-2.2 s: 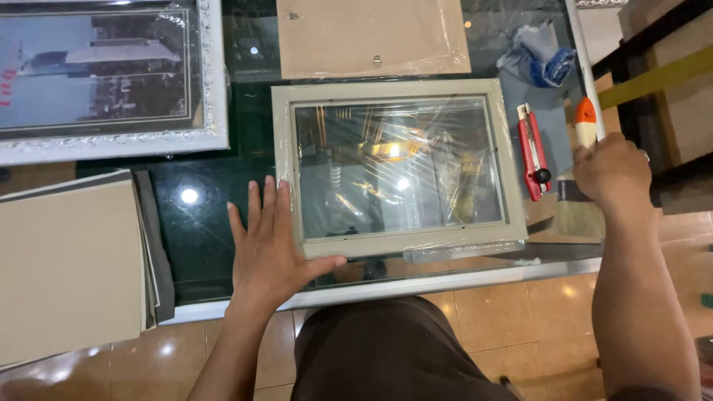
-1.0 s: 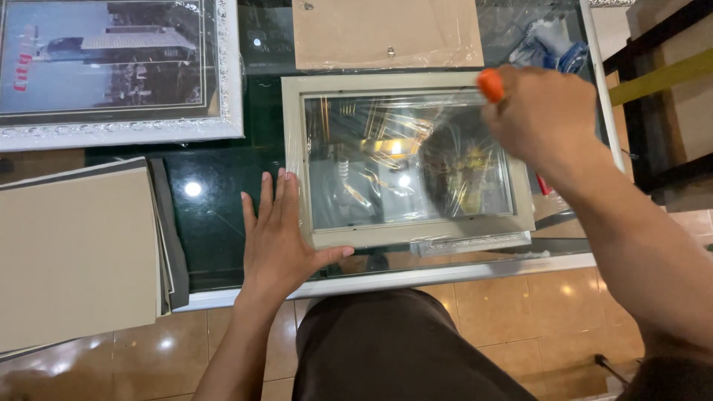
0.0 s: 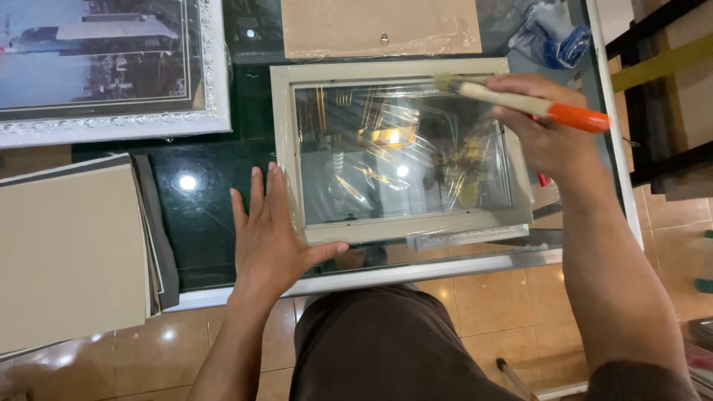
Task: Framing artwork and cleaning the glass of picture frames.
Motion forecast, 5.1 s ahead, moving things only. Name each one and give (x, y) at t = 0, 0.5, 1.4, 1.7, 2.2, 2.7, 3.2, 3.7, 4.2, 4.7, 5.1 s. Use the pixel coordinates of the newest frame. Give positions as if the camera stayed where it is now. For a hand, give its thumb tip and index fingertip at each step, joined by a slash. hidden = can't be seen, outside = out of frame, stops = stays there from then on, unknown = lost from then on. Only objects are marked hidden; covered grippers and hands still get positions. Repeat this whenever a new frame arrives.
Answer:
paintbrush with orange-tipped handle: (507, 100) (510, 185) (360, 136) (375, 163) (388, 232) (422, 174) (374, 108) (589, 52) (563, 204) (343, 63) (399, 222)
right hand: (496, 107)/(499, 86) (504, 203)/(486, 187) (359, 157)/(344, 137) (380, 183)/(360, 170) (397, 253)/(376, 239) (405, 177)/(402, 153) (351, 115)/(348, 86) (567, 64)/(567, 39) (540, 216)/(530, 194) (322, 65)/(328, 38) (385, 250)/(357, 213)

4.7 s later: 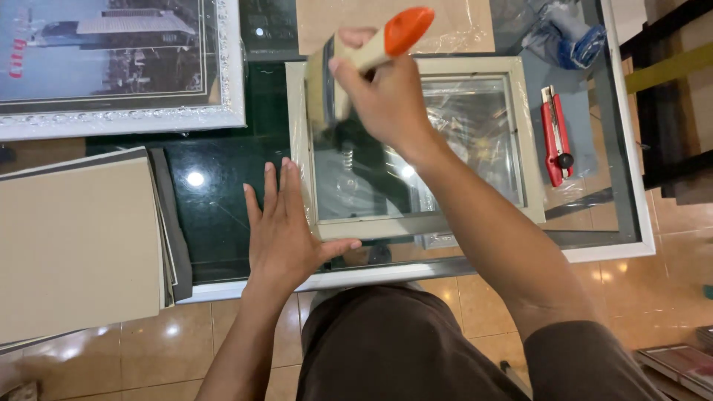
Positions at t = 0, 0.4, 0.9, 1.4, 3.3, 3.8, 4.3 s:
paintbrush with orange-tipped handle: (356, 62) (410, 218) (506, 98) (392, 199) (607, 177) stops
plain tan cardboard sheet: (76, 248) (76, 248) (76, 248) (76, 248) hidden (60, 240) hidden
right hand: (336, 64)/(341, 38) (396, 245)/(368, 209) (502, 114)/(491, 90) (405, 210)/(395, 202) (493, 219)/(538, 172) (491, 219)/(535, 171) (502, 208)/(528, 171)

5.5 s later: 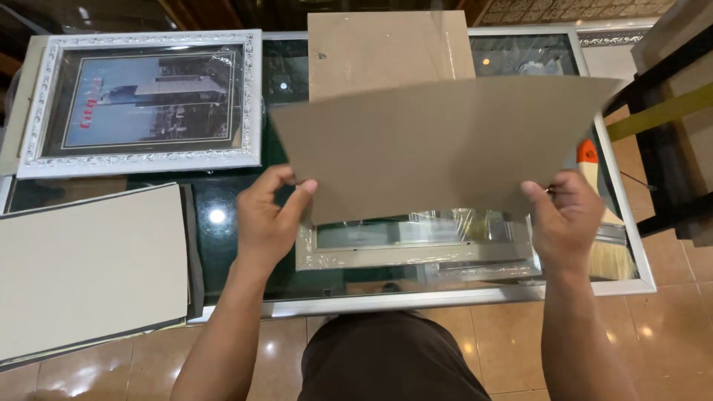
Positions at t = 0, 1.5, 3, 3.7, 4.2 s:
plain tan cardboard sheet: (435, 150) (411, 180) stops
clear plastic sheet: (390, 56) (390, 56) (396, 45) (416, 159) (414, 180)
left hand: (314, 190)/(305, 169) (407, 206)/(379, 147) (345, 73)/(327, 71) (326, 178)/(330, 172) (385, 275)/(386, 220)
right hand: (534, 190)/(540, 184) (420, 178)/(440, 131) (463, 41)/(464, 27) (512, 162)/(508, 156) (458, 261)/(452, 207)

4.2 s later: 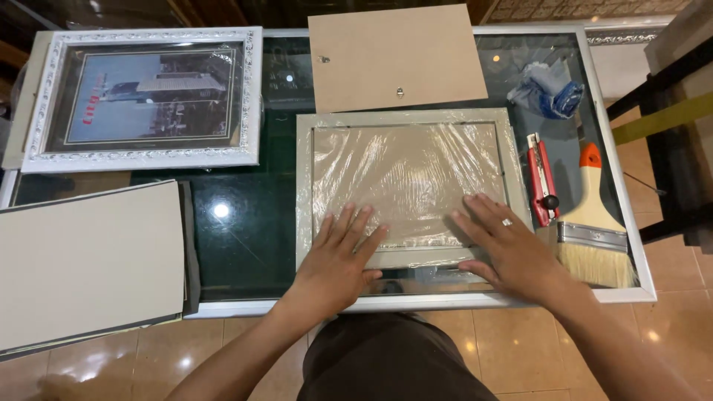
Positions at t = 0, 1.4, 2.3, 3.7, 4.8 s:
brown backing board with metal hangers: (396, 58) (398, 60) (450, 88) (407, 191) (406, 189)
left hand: (382, 281)/(385, 225) (440, 283)/(440, 234) (440, 291)/(439, 244) (356, 253)/(329, 216) (313, 186)/(299, 184)
right hand: (457, 268)/(451, 213) (422, 71)/(467, 24) (400, 39)/(448, 38) (447, 253)/(433, 205) (497, 173)/(512, 174)

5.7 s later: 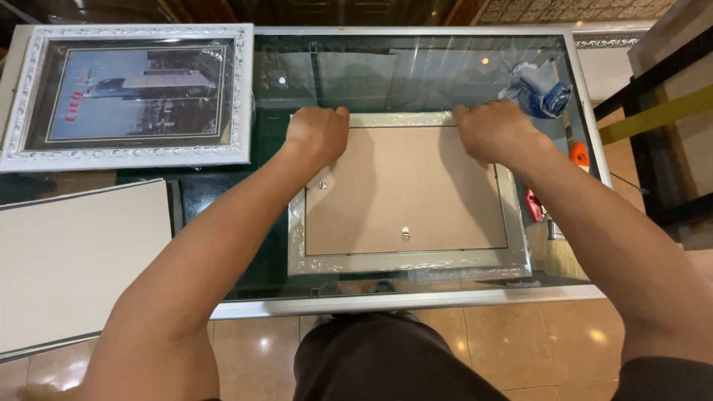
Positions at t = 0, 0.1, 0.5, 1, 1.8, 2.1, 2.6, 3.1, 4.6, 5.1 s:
left hand: (332, 135)/(331, 122) (339, 130)/(338, 123) (343, 141)/(339, 139) (333, 255)/(336, 243) (310, 187)/(290, 183) (306, 190)/(298, 188) (328, 134)/(324, 131) (343, 136)/(342, 136) (338, 259)/(335, 249) (306, 204)/(280, 187)
right hand: (478, 139)/(471, 122) (473, 136)/(465, 120) (471, 147)/(475, 140) (476, 254)/(457, 238) (493, 179)/(504, 182) (489, 180)/(497, 186) (470, 138)/(469, 129) (457, 138)/(460, 137) (464, 256)/(449, 245) (480, 210)/(505, 191)

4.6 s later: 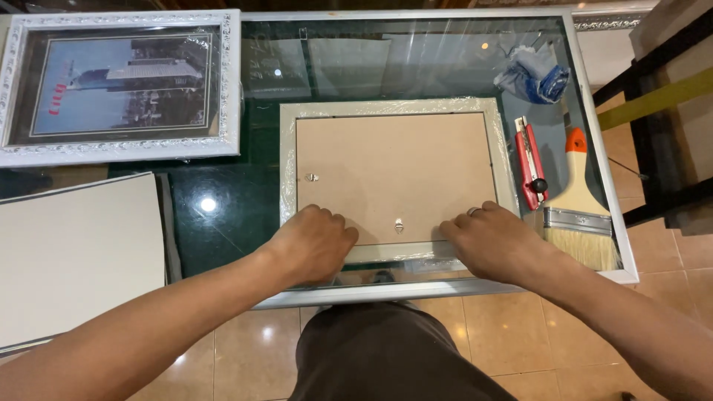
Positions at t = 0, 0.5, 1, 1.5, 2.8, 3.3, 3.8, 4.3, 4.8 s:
white picture frame with beige back: (396, 179) (400, 181) (418, 224) (412, 264) (90, 84) (99, 71) (105, 79) (118, 88) (118, 88)
brown backing board with metal hangers: (396, 179) (400, 181) hidden hidden (90, 81) (99, 71) (105, 79) (118, 88) (118, 88)
left hand: (339, 248)/(335, 238) (305, 193)/(278, 176) (270, 210)/(235, 196) (262, 259)/(222, 248) (98, 161)/(127, 159) (86, 131)/(108, 127) (93, 135)/(115, 134) (173, 147)/(184, 177) (367, 131)/(343, 99)
right hand: (467, 243)/(451, 233) (482, 196)/(508, 177) (531, 205)/(564, 200) (542, 235)/(563, 233) (464, 309)/(440, 279) (478, 317)/(463, 314) (473, 298)/(463, 305) (480, 269)/(472, 272) (479, 263)/(483, 261)

